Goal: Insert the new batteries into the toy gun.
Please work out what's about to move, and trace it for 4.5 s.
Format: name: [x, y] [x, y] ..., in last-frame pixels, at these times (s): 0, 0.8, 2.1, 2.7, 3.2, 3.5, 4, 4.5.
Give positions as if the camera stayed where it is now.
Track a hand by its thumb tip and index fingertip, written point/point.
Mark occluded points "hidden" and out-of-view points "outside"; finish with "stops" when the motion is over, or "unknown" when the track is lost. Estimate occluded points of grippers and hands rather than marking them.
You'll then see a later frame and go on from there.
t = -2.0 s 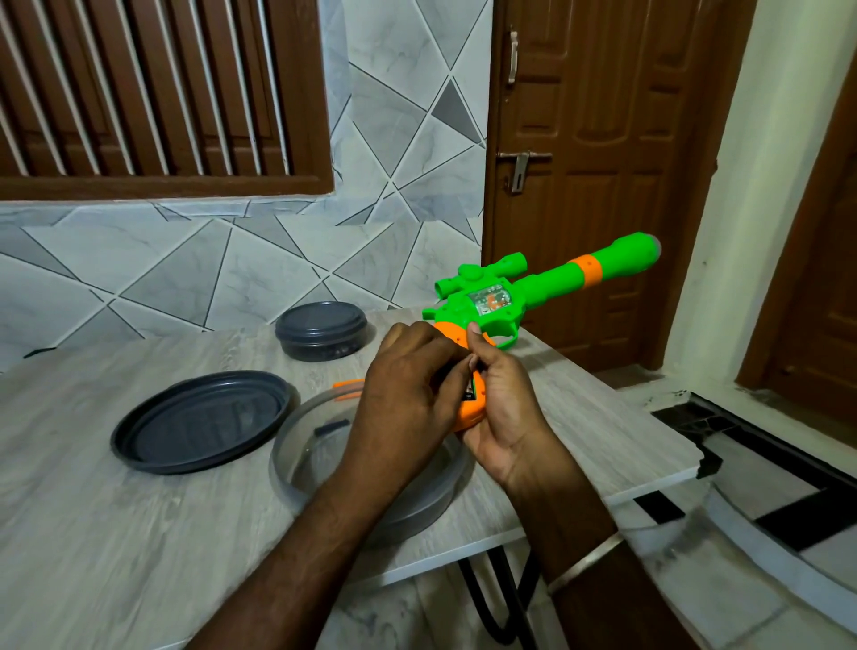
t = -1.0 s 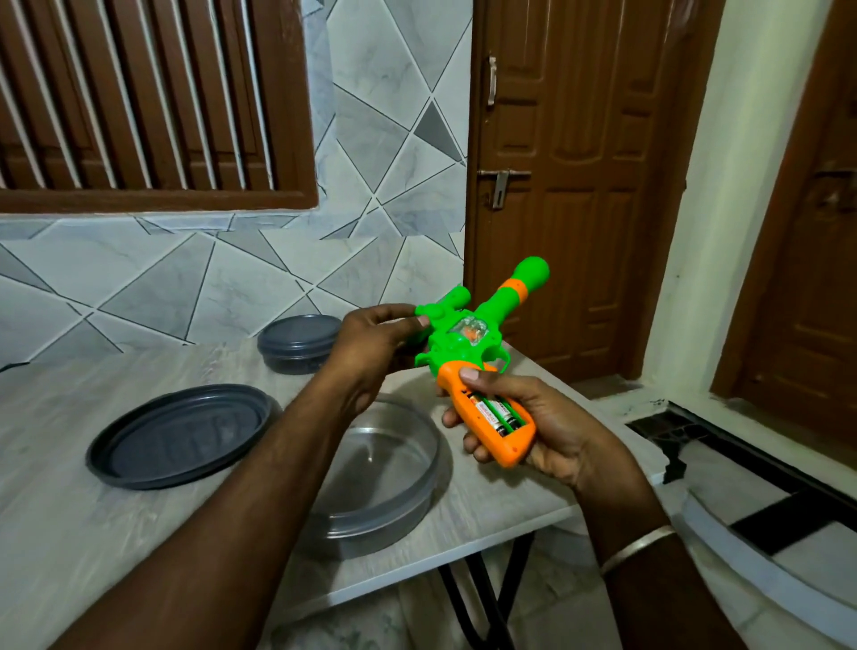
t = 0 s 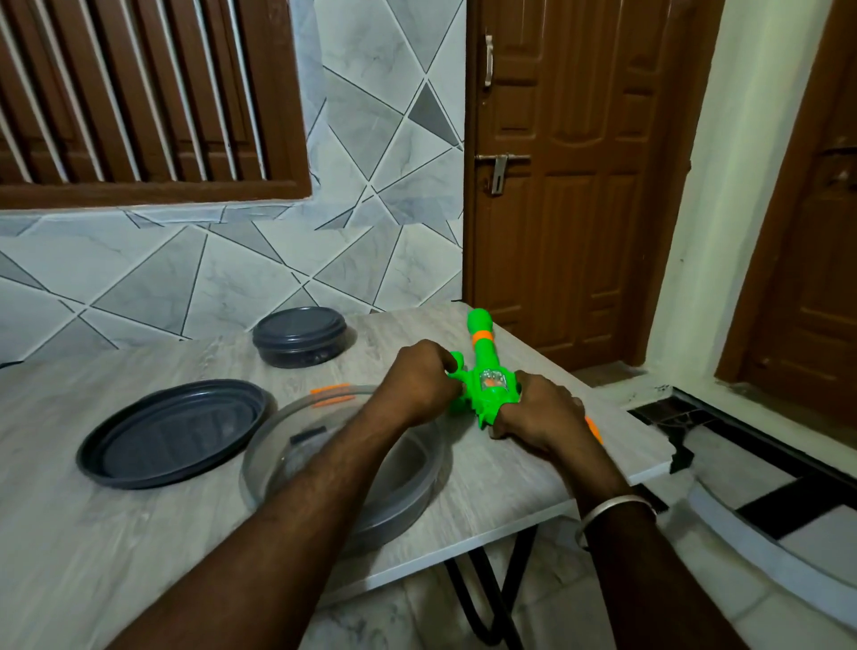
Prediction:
large dark grey lid: [175, 432] [140, 436] [323, 377] [336, 443] [298, 435] [295, 446] [299, 445] [267, 417]
large translucent round container: [348, 466] [348, 466] [348, 466] [348, 466] [310, 521] [309, 526] [313, 527] [283, 501]
left hand: [463, 378]/[452, 359] [256, 369]/[258, 362] [245, 349]/[266, 339] [293, 380]/[282, 387] [261, 384]/[248, 389] [264, 391]/[252, 403] [250, 411]/[254, 405] [220, 393]/[221, 375]
right hand: [482, 429]/[503, 395] [421, 365]/[429, 348] [423, 337]/[388, 348] [416, 395]/[405, 388] [383, 386]/[369, 381] [380, 407]/[382, 414] [367, 407]/[362, 399] [342, 383]/[342, 380]

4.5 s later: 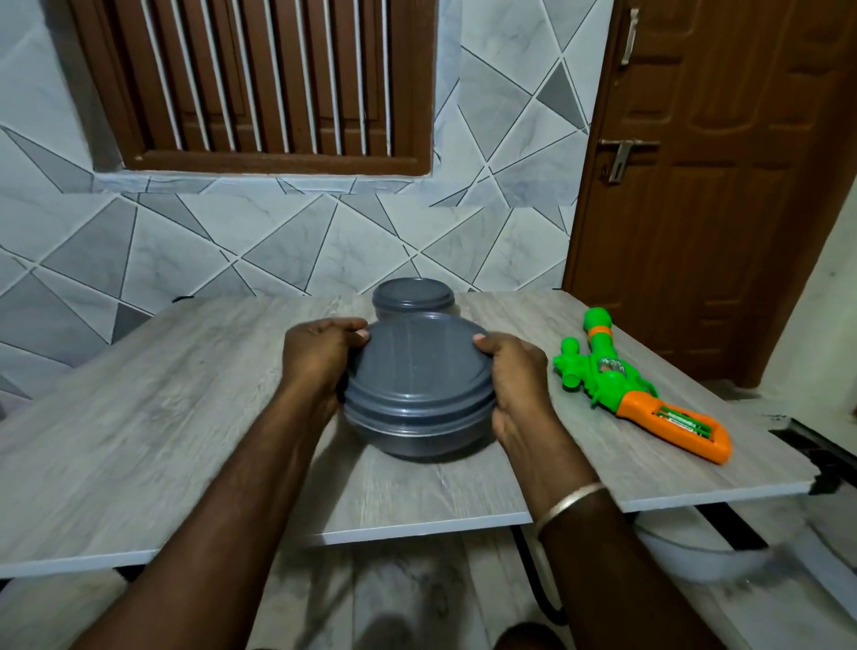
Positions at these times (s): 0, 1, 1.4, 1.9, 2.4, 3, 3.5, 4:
green and orange toy gun: [615, 379] [615, 379] [615, 379] [615, 379] [615, 379] [598, 369] [513, 309] [489, 294]
large dark grey lid: [419, 362] [267, 344] [268, 343] [281, 342] stops
large translucent round container: [419, 437] [263, 398] [265, 396] [281, 391] stops
left hand: [366, 339]/[368, 324] [225, 320]/[226, 310] [226, 322]/[229, 312] [326, 273]/[324, 271] [592, 355]/[574, 369] [561, 361]/[555, 366] [467, 300]/[473, 305] [397, 355]/[405, 351]
right hand: [473, 345]/[475, 342] [325, 325]/[321, 327] [323, 322]/[319, 324] [430, 303]/[425, 300] [682, 341]/[669, 342] [627, 390]/[632, 404] [520, 329]/[479, 350] [471, 313]/[441, 332]

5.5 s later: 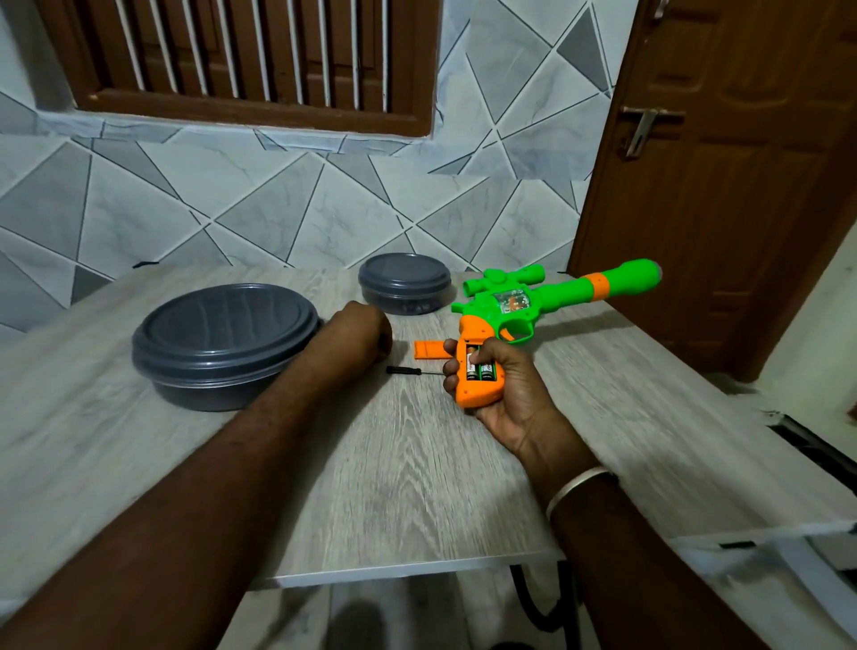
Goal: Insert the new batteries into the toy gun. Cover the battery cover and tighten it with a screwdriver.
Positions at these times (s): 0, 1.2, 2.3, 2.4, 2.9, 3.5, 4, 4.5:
green and orange toy gun: [516, 306] [527, 299] [543, 298] [547, 299] [544, 301] [549, 305] stops
orange battery cover: [431, 350] [431, 350] [431, 350] [431, 350] [431, 350] [440, 350] [434, 309] [458, 324]
left hand: [380, 345]/[385, 345] [454, 348]/[446, 327] [417, 312]/[429, 311] [417, 315]/[427, 313] [419, 319]/[425, 318] [437, 343]/[437, 341] [426, 312]/[426, 316] [439, 326]/[446, 324]
right hand: [467, 361]/[445, 345] [473, 356]/[457, 347] [482, 350]/[463, 332] [483, 353]/[463, 334] [481, 351]/[465, 335] [485, 350]/[461, 336] [490, 343]/[471, 335] [510, 320]/[490, 320]

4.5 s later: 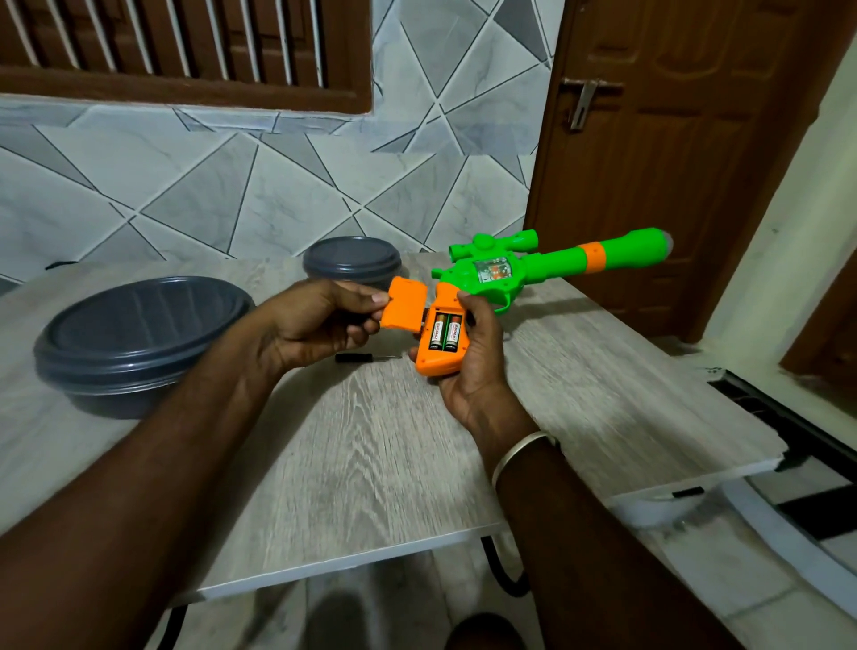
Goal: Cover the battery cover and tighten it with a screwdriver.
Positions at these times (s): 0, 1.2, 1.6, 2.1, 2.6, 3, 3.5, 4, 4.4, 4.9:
green and orange toy gun: [495, 275] [487, 273] [490, 277] [490, 281] [491, 283] [494, 284] [487, 275] [490, 280] [500, 292] [501, 294]
orange battery cover: [404, 304] [423, 334] [433, 342] [438, 340] [439, 342] [440, 342] [436, 345] [441, 343] stops
left hand: [382, 307]/[389, 304] [404, 334]/[399, 339] [417, 332]/[411, 332] [407, 317]/[411, 311] [421, 326]/[422, 323] [428, 330]/[426, 325] [425, 335]/[414, 341] [420, 335]/[419, 337] [390, 298]/[394, 300] [365, 360]/[364, 350]
right hand: [455, 296]/[435, 298] [419, 304]/[420, 305] [409, 318]/[420, 316] [425, 314]/[420, 322] [429, 316]/[426, 315] [429, 315]/[430, 314] [423, 316]/[420, 323] [430, 314]/[425, 322] [437, 313]/[429, 313] [437, 313]/[429, 312]

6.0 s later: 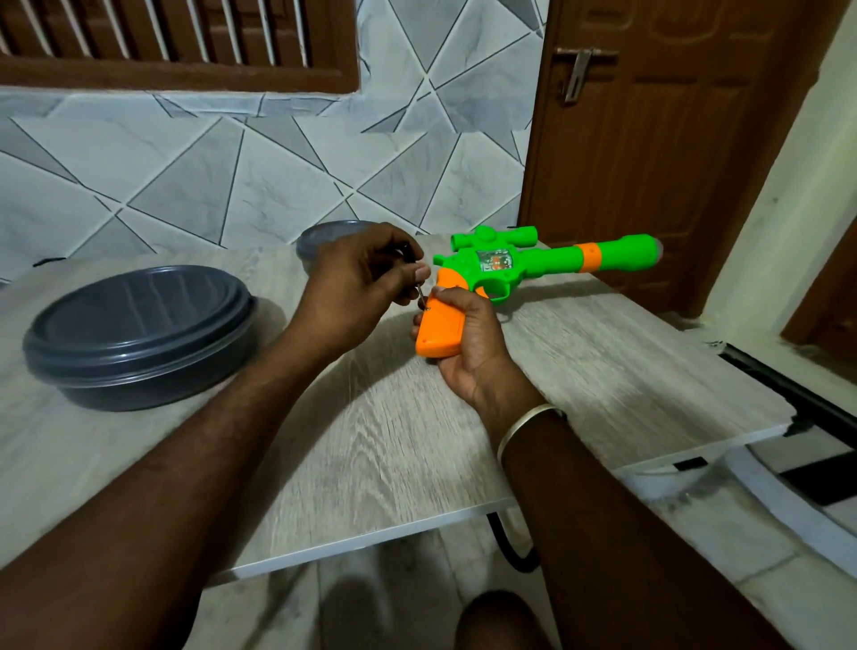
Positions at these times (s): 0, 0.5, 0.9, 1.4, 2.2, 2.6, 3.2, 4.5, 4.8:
small black screwdriver: [412, 275] [415, 275] [417, 272] [416, 272] [407, 269] [384, 280] [399, 278] [411, 276] [419, 273]
left hand: [421, 265]/[415, 256] [425, 265]/[417, 259] [442, 270]/[417, 268] [445, 270]/[424, 261] [424, 261]/[406, 263] [394, 251]/[383, 256] [401, 261]/[383, 253] [419, 268]/[407, 266] [427, 271]/[432, 248]

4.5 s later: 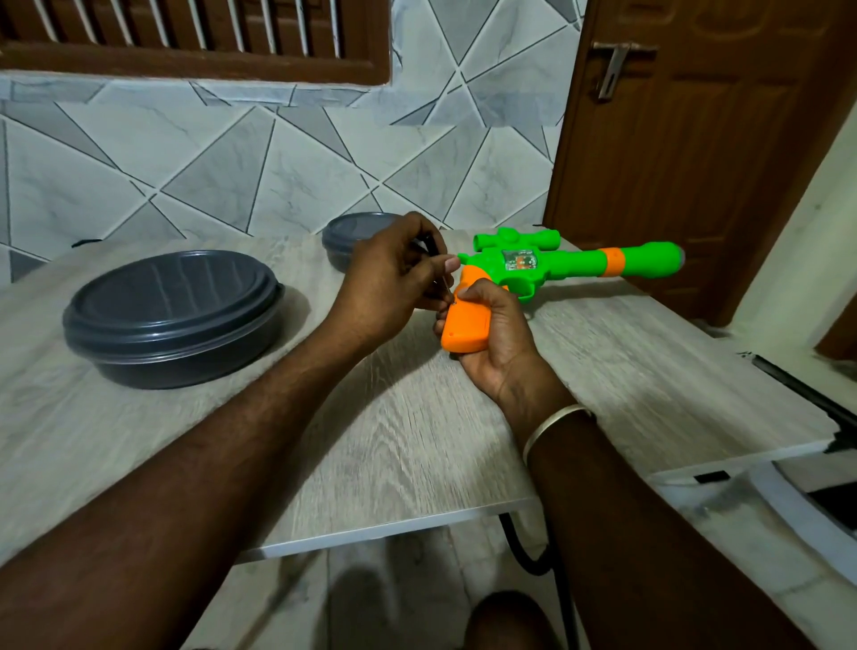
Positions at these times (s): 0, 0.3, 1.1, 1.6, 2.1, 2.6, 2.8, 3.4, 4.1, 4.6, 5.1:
left hand: [447, 260]/[434, 258] [455, 264]/[461, 241] [465, 255]/[468, 231] [456, 249]/[462, 231] [447, 250]/[460, 227] [446, 249]/[458, 229] [465, 250]/[466, 230] [441, 250]/[451, 228] [452, 250]/[459, 235] [445, 251]/[452, 234] [449, 254]/[464, 235]

